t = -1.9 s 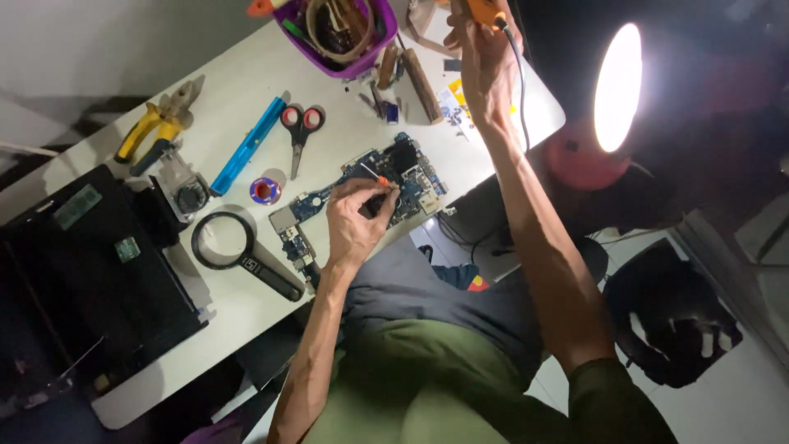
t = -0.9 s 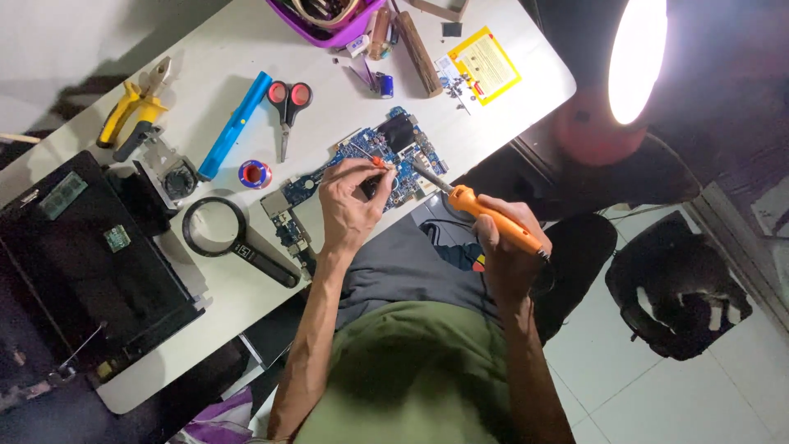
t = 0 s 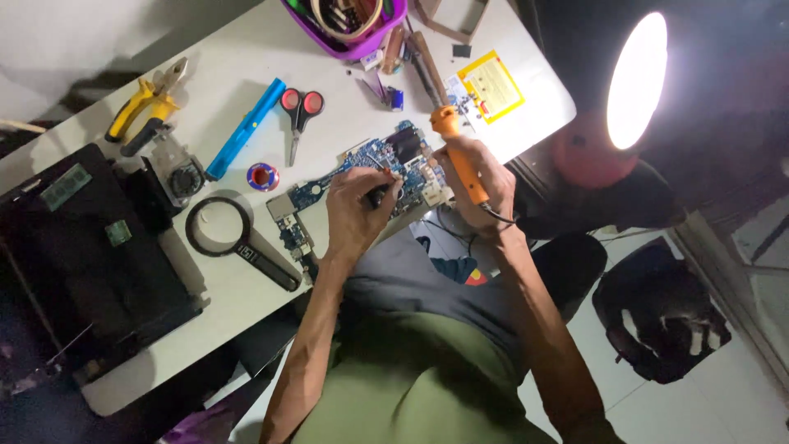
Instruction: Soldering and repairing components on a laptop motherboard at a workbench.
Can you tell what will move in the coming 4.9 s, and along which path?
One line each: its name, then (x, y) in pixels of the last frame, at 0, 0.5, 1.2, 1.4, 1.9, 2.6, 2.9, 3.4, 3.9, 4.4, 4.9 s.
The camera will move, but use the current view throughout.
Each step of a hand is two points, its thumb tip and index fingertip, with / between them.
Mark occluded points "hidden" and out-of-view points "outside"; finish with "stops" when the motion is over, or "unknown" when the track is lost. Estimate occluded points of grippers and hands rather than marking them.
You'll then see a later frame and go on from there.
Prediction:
orange soldering iron: (452, 138) outside outside outside (506, 21) stops
right hand: (444, 162)/(445, 140) (501, 24)/outside outside (460, 5)/outside (421, 143)/(420, 131) (441, 182)/(440, 169) (429, 187)/(425, 176) (409, 189)/(409, 179) stops

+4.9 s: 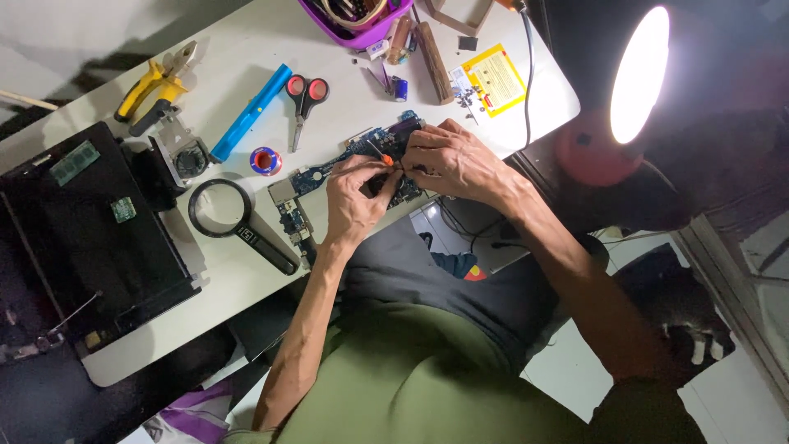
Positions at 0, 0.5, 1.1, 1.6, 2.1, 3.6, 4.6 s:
right hand: (409, 176)/(412, 171) (443, 178)/(440, 169) (426, 178)/(425, 171) (411, 178)/(413, 171) (409, 177)/(413, 171) (410, 177)/(412, 171) (456, 198)/(458, 200)

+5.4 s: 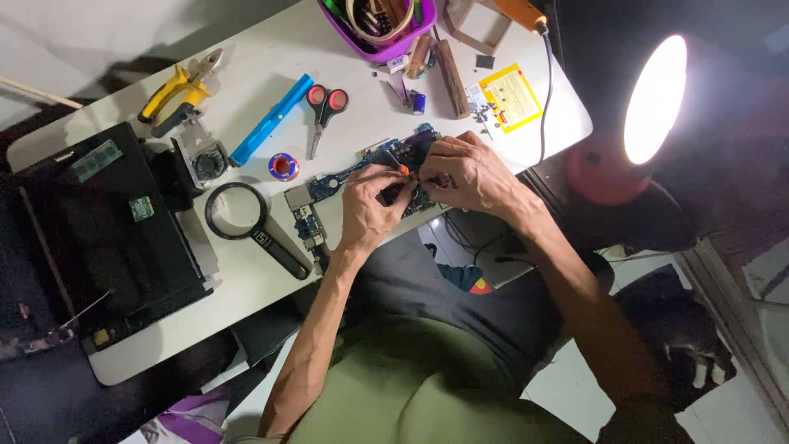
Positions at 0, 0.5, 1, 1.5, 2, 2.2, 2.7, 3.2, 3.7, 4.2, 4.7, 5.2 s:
right hand: (424, 191)/(424, 180) (424, 189)/(425, 181) (426, 188)/(426, 181) (485, 192)/(484, 186) (435, 190)/(435, 181) (426, 189)/(426, 179) (423, 188)/(425, 181) (422, 186)/(426, 180) (423, 187)/(426, 181) (481, 159)/(480, 161) (484, 191)/(487, 207) (427, 192)/(427, 184)

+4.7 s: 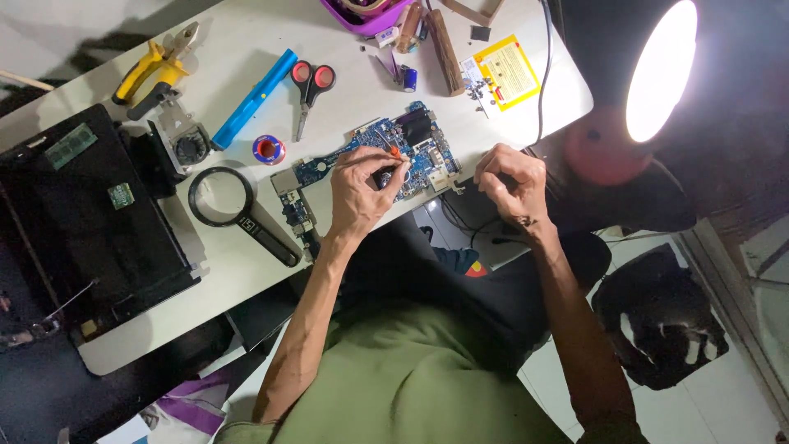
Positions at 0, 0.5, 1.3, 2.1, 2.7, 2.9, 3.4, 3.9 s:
right hand: (478, 173)/(481, 190) (419, 175)/(418, 166) (419, 171)/(419, 166) (419, 170)/(419, 167) (418, 171)/(417, 165) (425, 164)/(420, 158) (484, 99)/(478, 91) (418, 172)/(414, 161)

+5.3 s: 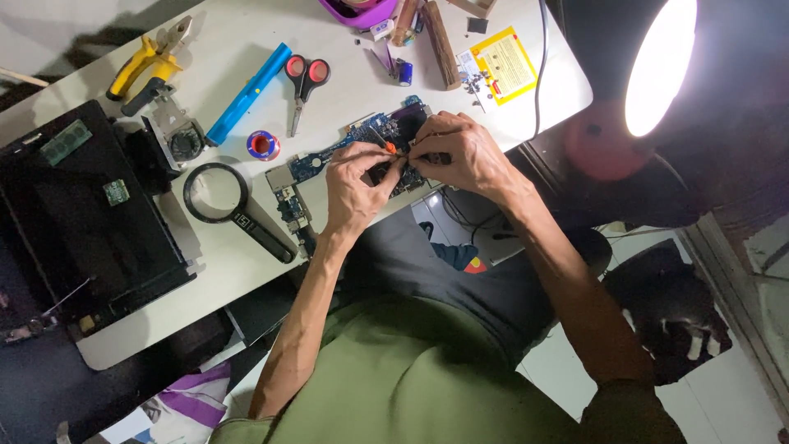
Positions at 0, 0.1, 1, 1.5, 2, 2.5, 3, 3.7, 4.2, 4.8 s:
small orange and black screwdriver: (390, 147) (390, 147) (389, 147) (373, 142) (357, 131) (367, 135) (366, 134) (377, 142) (380, 144) (382, 145)
left hand: (400, 163)/(394, 164) (401, 162)/(394, 164) (401, 160)/(395, 162) (394, 156)/(390, 157) (381, 149)/(379, 148) (387, 152)/(385, 155) (384, 152)/(386, 147) (401, 159)/(393, 161) stops
right hand: (414, 164)/(411, 159) (414, 164)/(413, 159) (411, 167)/(410, 159) (412, 168)/(411, 161) (413, 165)/(412, 160) (412, 165)/(412, 156) (474, 109)/(463, 109) (462, 116)/(455, 116) (470, 171)/(460, 174) (470, 165)/(459, 172)

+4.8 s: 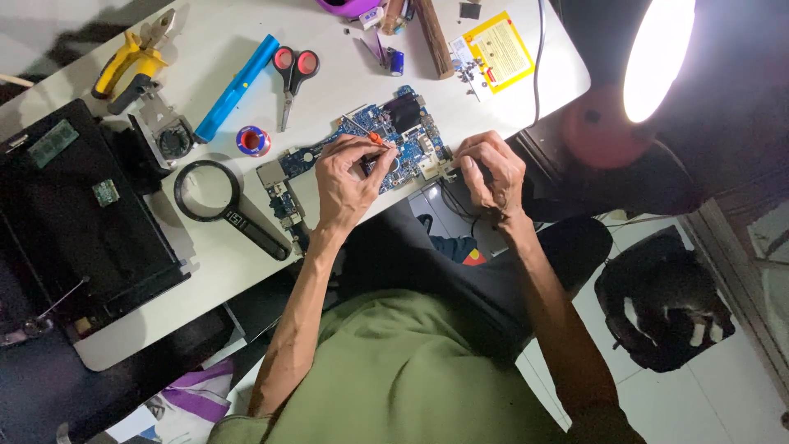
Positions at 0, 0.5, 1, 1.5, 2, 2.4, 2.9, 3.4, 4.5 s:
right hand: (465, 157)/(454, 164) (463, 159)/(455, 164) (410, 162)/(406, 153) (403, 163)/(404, 154) (403, 158)/(408, 156) stops

